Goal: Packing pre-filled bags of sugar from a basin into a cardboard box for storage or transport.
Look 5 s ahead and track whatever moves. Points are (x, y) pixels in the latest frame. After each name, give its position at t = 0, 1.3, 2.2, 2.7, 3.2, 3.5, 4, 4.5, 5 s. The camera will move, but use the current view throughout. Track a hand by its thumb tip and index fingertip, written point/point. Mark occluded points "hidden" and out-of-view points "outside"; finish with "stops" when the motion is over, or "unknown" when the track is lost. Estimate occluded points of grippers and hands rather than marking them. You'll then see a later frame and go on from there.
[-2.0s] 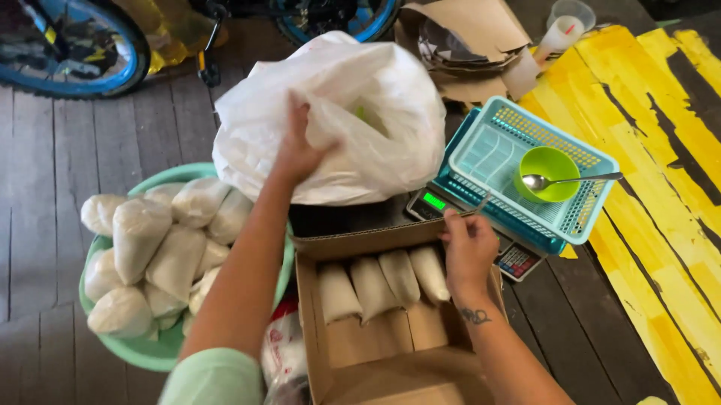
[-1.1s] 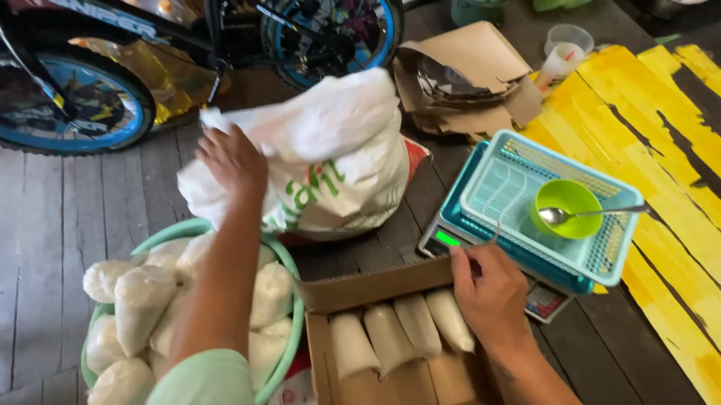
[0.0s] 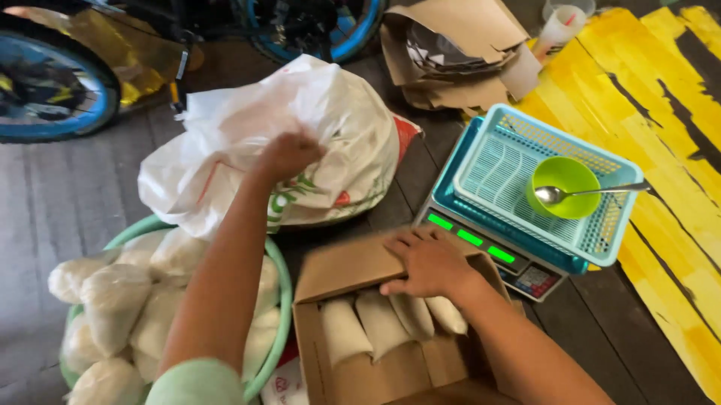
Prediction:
open cardboard box: (394, 332) (414, 363) (435, 354) (415, 334) (404, 339) (405, 318) (406, 326) (401, 327) (404, 339)
left hand: (323, 158)/(316, 153) outside outside/(317, 384) (312, 385)/(301, 336) outside outside outside outside outside/(180, 365)
right hand: (381, 291)/(388, 248) (529, 377)/(511, 313) (551, 380)/(536, 326) (519, 367)/(506, 314) outside/(510, 332) (486, 340)/(488, 286) (437, 241)/(443, 241) (429, 238)/(431, 214) (420, 231)/(425, 207)

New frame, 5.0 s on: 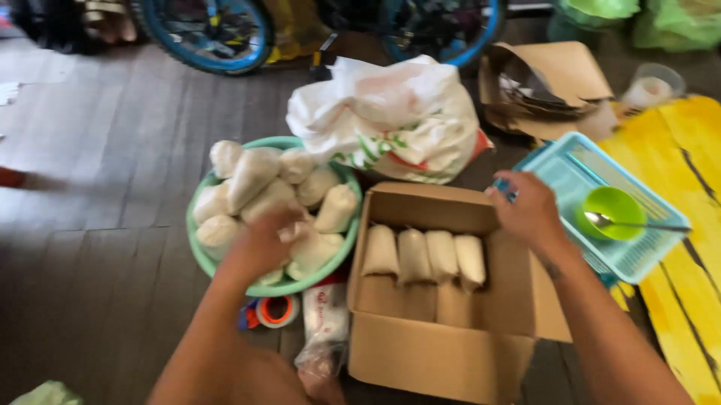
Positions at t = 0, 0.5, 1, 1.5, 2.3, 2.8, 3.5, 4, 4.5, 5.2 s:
small bag of sugar: (413, 256) (413, 256) (413, 256) (413, 256) (413, 256) (413, 256) (413, 256) (414, 251) (404, 250) (404, 245)
small bag of sugar: (251, 177) (222, 168) (248, 157) (466, 211) (477, 248) (467, 248) stops
left hand: (303, 240)/(298, 217) (265, 183)/(234, 146) (274, 174)/(244, 133) (386, 174)/(373, 159) (391, 276)/(393, 237) (400, 279)/(389, 251) (389, 256)/(388, 230) (425, 273)/(427, 232) (422, 284)/(420, 247) (406, 265)/(410, 244)
right hand: (486, 192)/(494, 177) (332, 210)/(328, 195) (361, 220)/(357, 173) (453, 230)/(453, 192) (477, 247)/(473, 229) (471, 243)/(469, 232) (473, 245)/(472, 231) (471, 244)/(470, 231) (472, 244)/(471, 230) (467, 247)/(468, 234)

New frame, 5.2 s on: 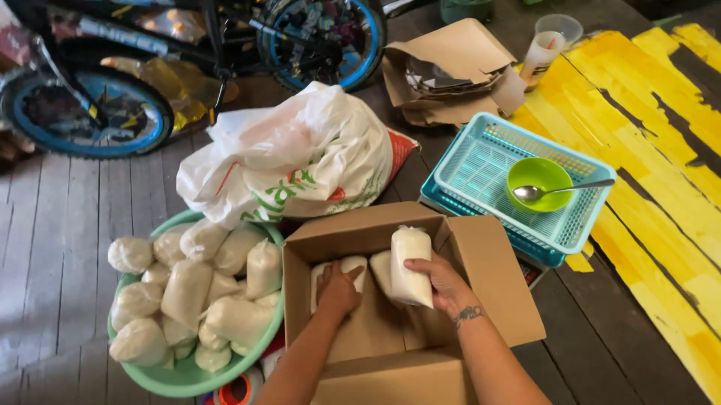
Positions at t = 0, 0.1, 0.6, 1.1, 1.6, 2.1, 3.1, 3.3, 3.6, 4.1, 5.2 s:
small bag of sugar: (411, 267) (409, 272) (419, 258) (419, 259) (419, 258) (423, 252) (424, 257) (424, 254) (422, 249) (420, 257) (405, 270)
left hand: (362, 294)/(362, 270) (367, 296)/(363, 269) (410, 296)/(381, 255) (384, 297)/(376, 258) (388, 290)/(387, 279) (398, 281)/(392, 268) (401, 297)/(407, 299) (399, 283)/(398, 268) (399, 284)/(373, 285) (375, 272)/(364, 262) (396, 277)/(387, 264)
right hand: (403, 267)/(408, 248) (399, 268)/(405, 251) (418, 242)/(413, 237) (410, 250)/(418, 243) (414, 248)/(423, 239) (428, 240)/(422, 226) (429, 244)/(423, 231) (429, 241)/(422, 230) (426, 240)/(419, 231) (427, 246)/(423, 239) (390, 271)/(418, 266)

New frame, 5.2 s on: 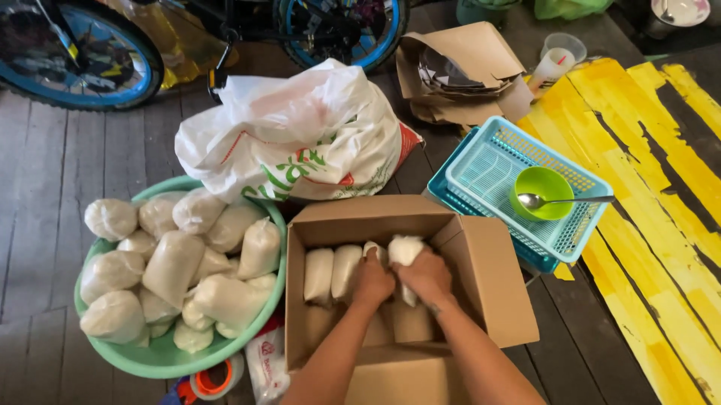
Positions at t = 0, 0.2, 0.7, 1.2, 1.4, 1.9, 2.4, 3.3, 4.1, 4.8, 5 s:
small bag of sugar: (406, 281) (405, 261) (400, 259) (401, 269) stops
small bag of sugar: (407, 262) (433, 251) (445, 250) (445, 256) (431, 259) (432, 264) (428, 261) (428, 274) stops
small bag of sugar: (172, 268) (172, 268) (172, 268) (172, 268) (172, 268) (172, 268) (172, 268) (164, 272) (178, 236) (334, 326) (325, 328)
small bag of sugar: (197, 210) (197, 210) (197, 210) (197, 210) (197, 210) (197, 210) (197, 210) (197, 210) (205, 208) (212, 205) (211, 204)
left hand: (393, 269)/(383, 255) (410, 271)/(400, 257) (402, 269)/(390, 253) (391, 264)/(388, 260) (401, 271)/(390, 259) (400, 279)/(385, 251) (388, 267)/(375, 254) (175, 242)/(149, 222) (219, 254)/(178, 208) (232, 210)/(188, 186) (234, 209)/(201, 187)
right hand: (393, 262)/(419, 259) (422, 252)/(449, 240) (434, 252)/(460, 223) (431, 299)/(431, 296) (423, 290)/(423, 291) (422, 287)/(427, 257) (405, 278)/(418, 256) (315, 303)/(315, 272) (318, 304)/(312, 229) (321, 310)/(331, 316) (312, 313)/(326, 319)

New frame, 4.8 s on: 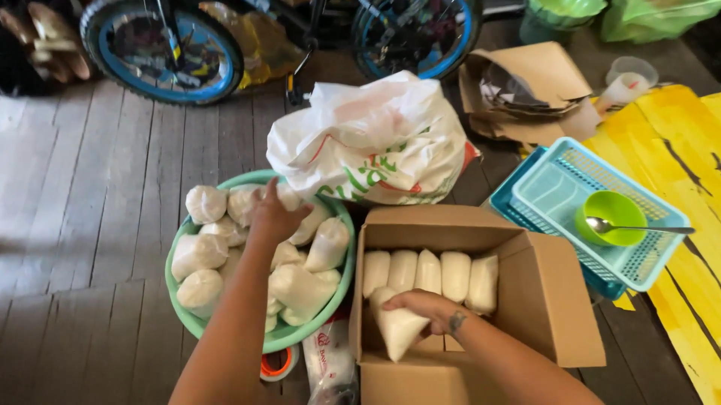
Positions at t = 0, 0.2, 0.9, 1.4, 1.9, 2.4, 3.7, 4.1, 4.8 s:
small bag of sugar: (398, 323) (386, 325) (416, 335) (386, 317) (388, 318) (381, 317) (375, 320) stops
small bag of sugar: (290, 199) (286, 197) (282, 198) (282, 197) (280, 195) (282, 195) (283, 198) (267, 206) (377, 260)
left hand: (311, 205)/(271, 180) (310, 205)/(280, 182) (296, 207)/(280, 185) (297, 208)/(284, 185) (297, 207)/(284, 185) (303, 208)/(285, 186) (304, 212)/(284, 187) (281, 209)/(265, 189) (379, 259)/(381, 224)
right hand: (384, 307)/(389, 314) (372, 309)/(382, 316) (404, 320)/(411, 341) (407, 344)/(407, 314) (394, 330)/(404, 324) (386, 329)/(393, 331) (371, 341)/(382, 327) (415, 294)/(426, 268) (372, 300)/(384, 214)

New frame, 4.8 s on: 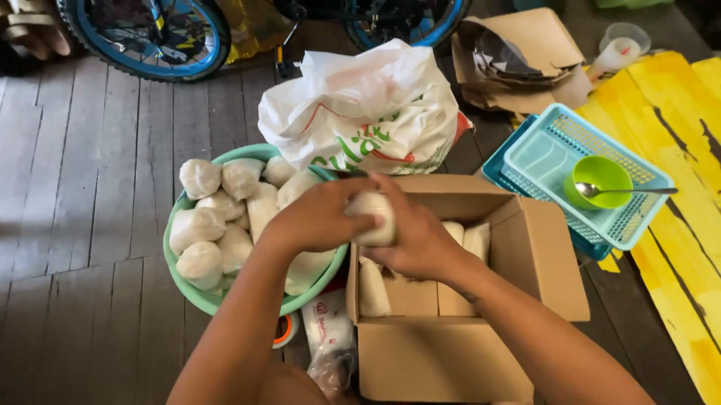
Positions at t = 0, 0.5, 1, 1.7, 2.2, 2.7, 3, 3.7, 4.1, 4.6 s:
small bag of sugar: (371, 219) (414, 290) (420, 283) (424, 295) (406, 294) (405, 288) (425, 291) (413, 293) (412, 286) (409, 304)
left hand: (372, 214)/(373, 184) (308, 178)/(292, 142) (289, 181)/(277, 146) (300, 181)/(287, 147) (305, 182)/(296, 148) (311, 178)/(301, 149) (308, 180)/(300, 151) (312, 181)/(301, 152) stops
right hand: (366, 259)/(376, 176) (403, 312)/(410, 270) (407, 289)/(421, 264) (409, 309)/(420, 286) (388, 297)/(409, 282) (393, 298)/(409, 275) (421, 295)/(413, 293) (404, 299)/(413, 283) (408, 274)/(430, 265) (418, 283)/(438, 291)

